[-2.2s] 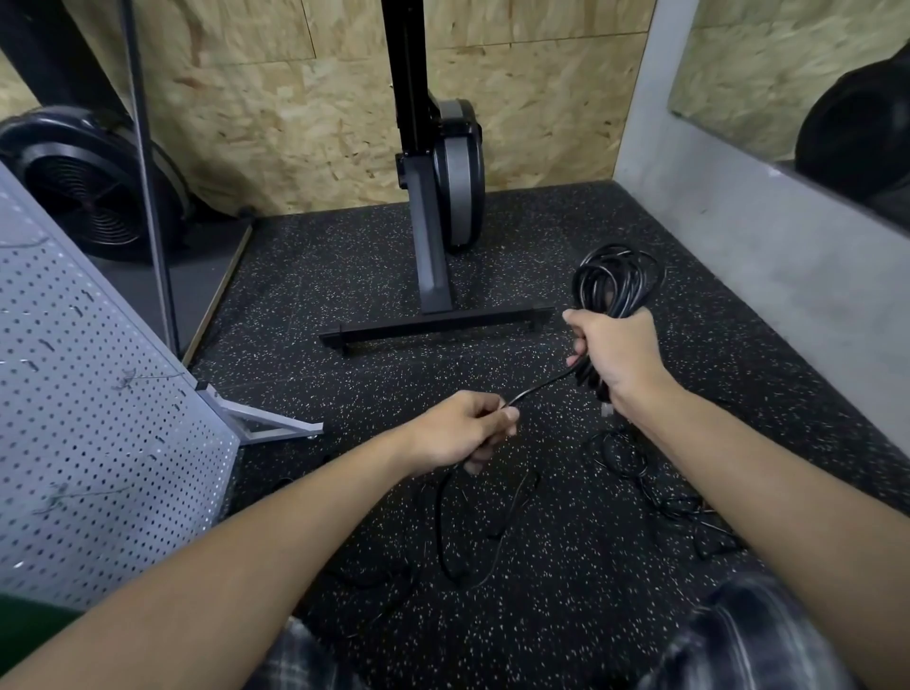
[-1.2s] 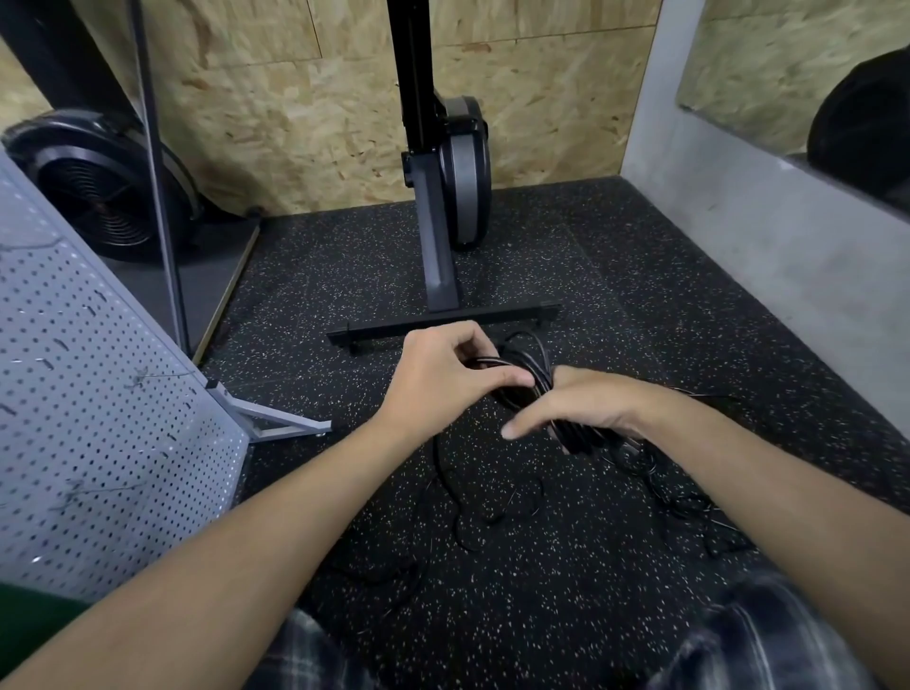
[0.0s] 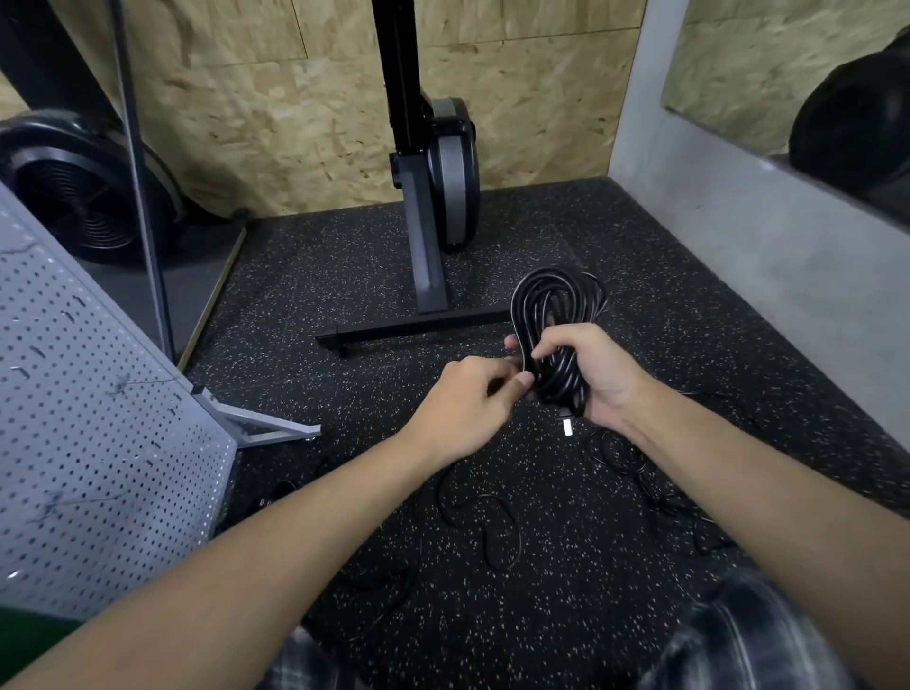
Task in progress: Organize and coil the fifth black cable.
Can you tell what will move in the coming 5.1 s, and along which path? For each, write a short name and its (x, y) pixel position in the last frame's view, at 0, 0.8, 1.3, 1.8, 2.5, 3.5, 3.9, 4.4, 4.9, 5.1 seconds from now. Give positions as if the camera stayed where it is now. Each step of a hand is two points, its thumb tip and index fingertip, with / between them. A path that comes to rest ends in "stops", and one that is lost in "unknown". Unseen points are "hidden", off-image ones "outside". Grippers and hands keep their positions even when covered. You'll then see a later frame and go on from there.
black power cable: (556, 334) (568, 327) (530, 367) (533, 390) (525, 393) (545, 342) (539, 342) (525, 360) (573, 333) (543, 349)
left hand: (526, 373)/(524, 407) (488, 431)/(470, 438) (512, 378)/(495, 361) (504, 379)/(484, 364) (499, 370)/(475, 370) (471, 368)/(481, 403) (524, 400)/(535, 417) (511, 435)/(537, 450) (503, 407)/(501, 418) (506, 384)/(506, 379)
right hand: (532, 356)/(511, 350) (534, 365)/(578, 313) (488, 399)/(504, 304) (483, 363)/(494, 339) (505, 421)/(491, 373) (513, 367)/(515, 360) (509, 382)/(521, 354) (501, 403)/(522, 302) (551, 358)/(564, 314) (505, 361)/(531, 325)

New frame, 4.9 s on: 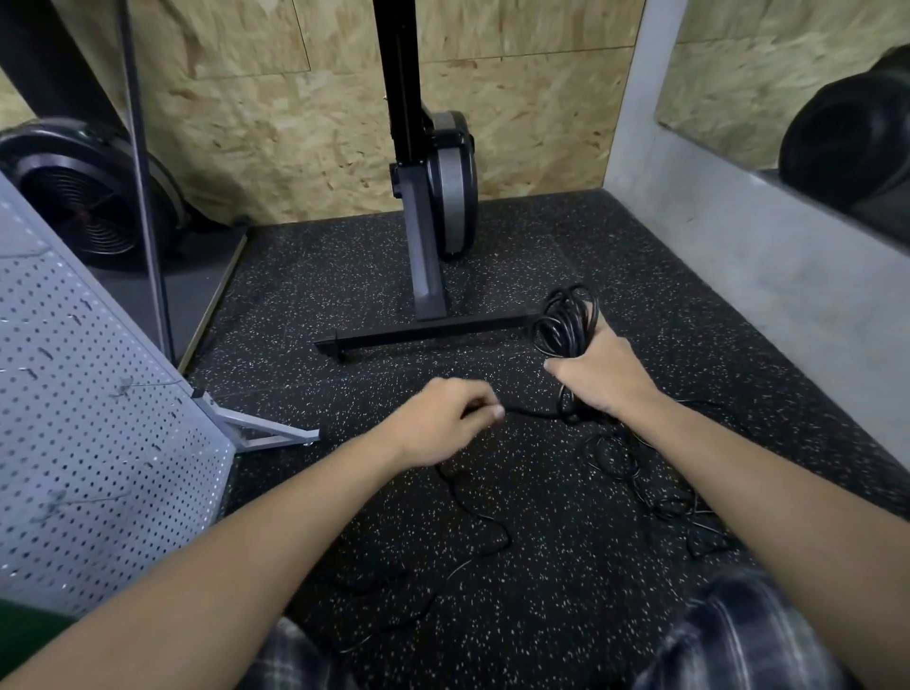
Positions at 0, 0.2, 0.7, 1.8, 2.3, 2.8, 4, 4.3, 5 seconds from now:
black power cable: (567, 339) (539, 353) (536, 389) (512, 396) (501, 395) (512, 377) (527, 354) (565, 328) (553, 332)
left hand: (500, 409)/(498, 421) (504, 387)/(503, 382) (515, 360)/(469, 356) (480, 384)/(507, 336) (478, 382)/(464, 367) (473, 384)/(462, 353) (502, 379)/(521, 441) (514, 392)/(517, 435) (513, 403)/(501, 397)
right hand: (546, 362)/(559, 320) (502, 365)/(527, 331) (491, 363)/(485, 367) (519, 454)/(497, 444) (516, 444)/(486, 350) (507, 413)/(517, 416) (492, 371)/(497, 382) (524, 330)/(528, 327) (505, 347)/(544, 333)

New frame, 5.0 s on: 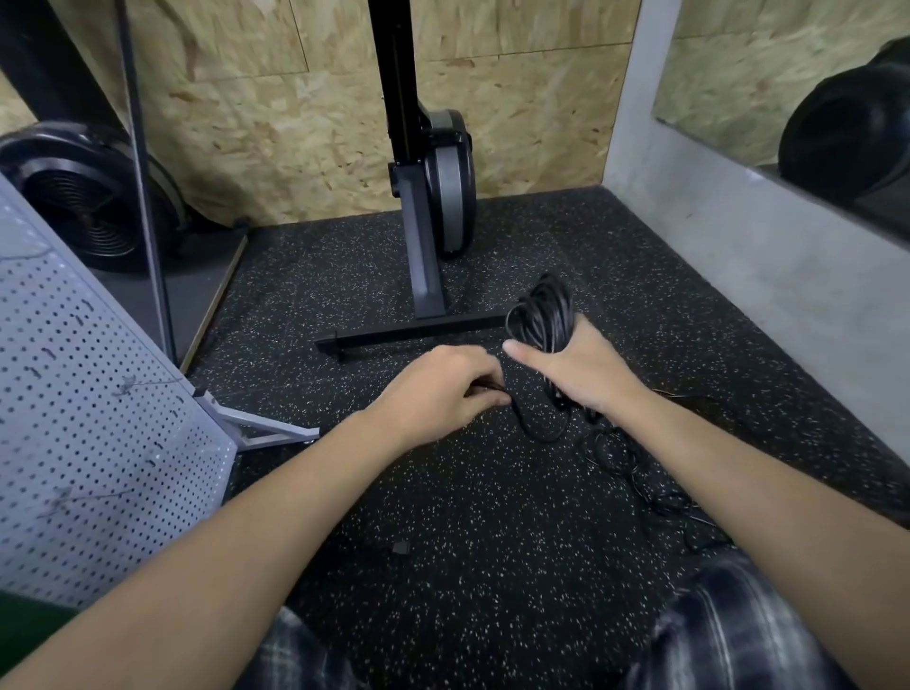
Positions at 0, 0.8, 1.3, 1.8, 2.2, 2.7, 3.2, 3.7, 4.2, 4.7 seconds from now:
black power cable: (546, 327) (502, 400) (512, 351) (533, 336) (536, 333) (543, 332) (522, 372) (488, 427) (458, 409) (454, 394)
left hand: (507, 398)/(495, 392) (470, 352)/(455, 344) (440, 351)/(453, 387) (505, 380)/(523, 414) (511, 404)/(527, 411) (509, 377)/(507, 373) (501, 372)/(464, 346) (500, 395)/(490, 372) (473, 349)/(474, 356) (466, 359)/(487, 377)
right hand: (498, 343)/(538, 328) (508, 443)/(494, 410) (502, 397)/(502, 383) (508, 368)/(510, 360) (503, 359)/(505, 342) (516, 356)/(533, 327) (463, 396)/(465, 368) (513, 469)/(520, 454) (477, 444)/(468, 404) (470, 435)/(425, 347)

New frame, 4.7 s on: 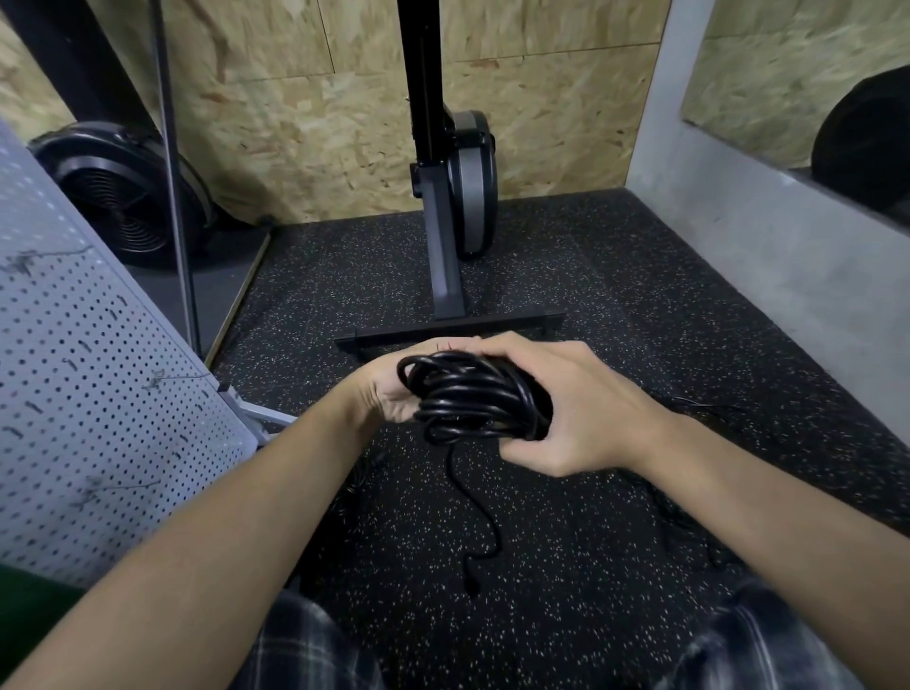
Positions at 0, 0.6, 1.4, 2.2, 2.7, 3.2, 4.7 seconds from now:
black power cable: (483, 398) (545, 319) (558, 388) (487, 446) (485, 428) (482, 424) (501, 442)
left hand: (497, 363)/(517, 382) (528, 370)/(533, 376) (569, 371)/(563, 368) (518, 393)/(508, 385) (496, 375)/(487, 383) (492, 394)/(494, 402) (525, 416)/(509, 403)
right hand: (498, 440)/(455, 350) (531, 340)/(557, 281) (565, 362)/(568, 373) (493, 501)/(515, 482) (506, 444)/(514, 422) (500, 437)/(457, 349) (538, 466)/(527, 439)

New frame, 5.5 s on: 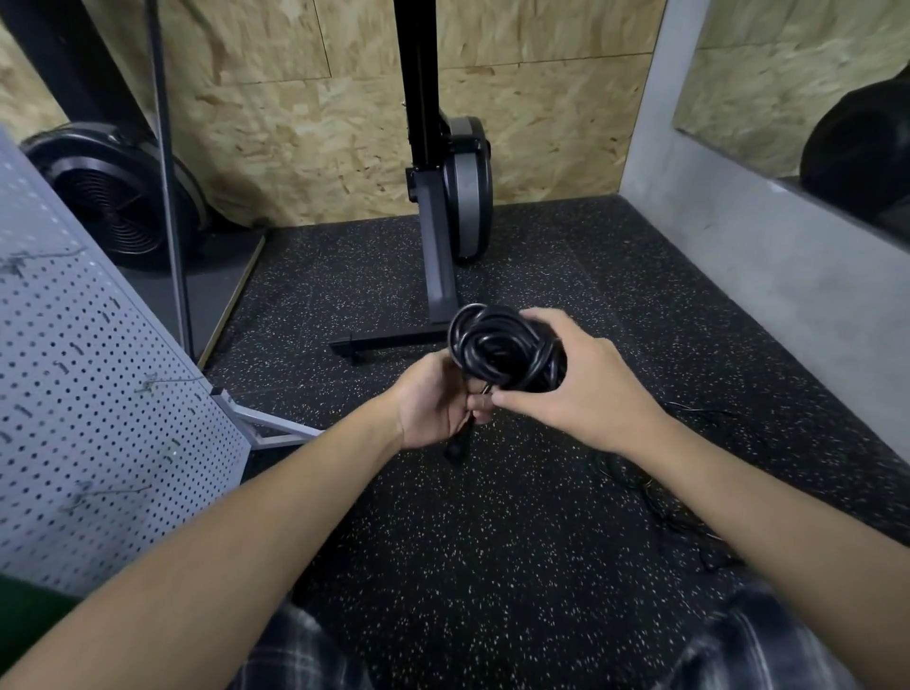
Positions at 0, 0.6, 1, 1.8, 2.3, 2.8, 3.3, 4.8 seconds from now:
black power cable: (509, 351) (557, 336) (568, 340) (555, 339) (552, 323) (542, 323) (544, 320) (521, 344)
left hand: (476, 350)/(504, 369) (499, 421)/(525, 369) (539, 400)/(544, 363) (536, 346)/(522, 325) (499, 332)/(498, 333) (535, 325)/(504, 338) (518, 335)/(519, 325) (505, 350)/(499, 353)
right hand: (490, 403)/(512, 324) (535, 373)/(562, 336) (541, 374)/(572, 339) (525, 373)/(559, 339) (518, 353)/(553, 327) (520, 359)/(549, 310) (527, 353)/(550, 307) (510, 375)/(515, 326)

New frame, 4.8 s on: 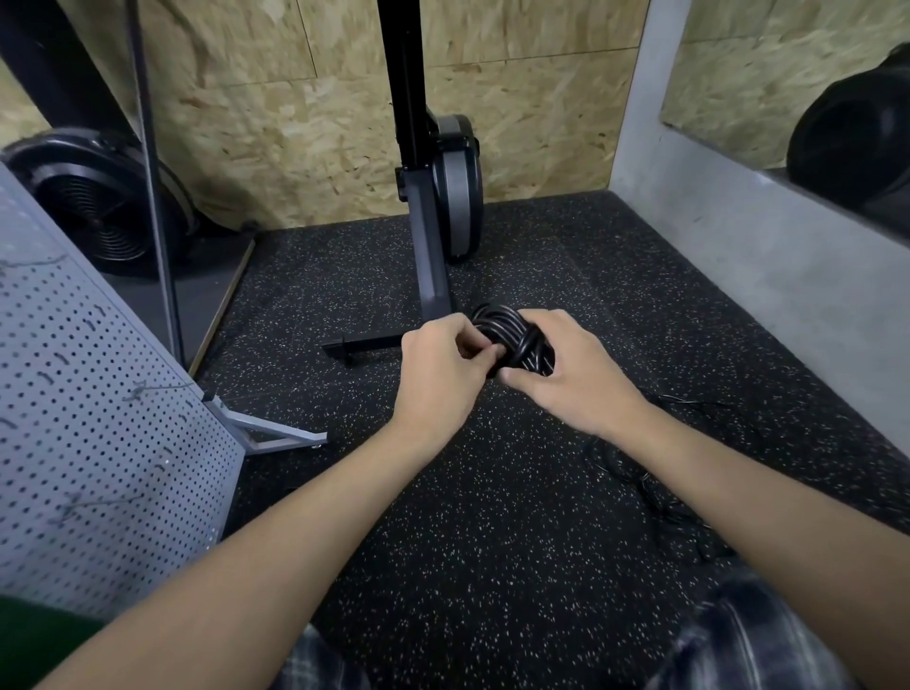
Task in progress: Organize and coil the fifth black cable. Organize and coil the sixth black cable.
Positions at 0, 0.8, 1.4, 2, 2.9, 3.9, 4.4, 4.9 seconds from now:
black power cable: (512, 341) (500, 397) (465, 414) (343, 474) (378, 513) (384, 510) (384, 510) hidden
black power cable: (661, 498) (661, 498) (661, 498) (661, 498) (661, 498) (661, 498) (687, 406) (708, 376)
left hand: (496, 347)/(491, 351) (494, 418)/(507, 357) (452, 455)/(448, 394) (347, 479)/(328, 498) (395, 525)/(357, 526) (606, 503)/(605, 464) (602, 496)/(603, 495) (584, 420)/(589, 426)
right hand: (502, 373)/(506, 323) (493, 433)/(487, 374) (472, 452)/(464, 370) (412, 493)/(394, 421) (442, 506)/(436, 457) (647, 504)/(654, 471) (662, 511)/(667, 492) (604, 454)/(609, 401)

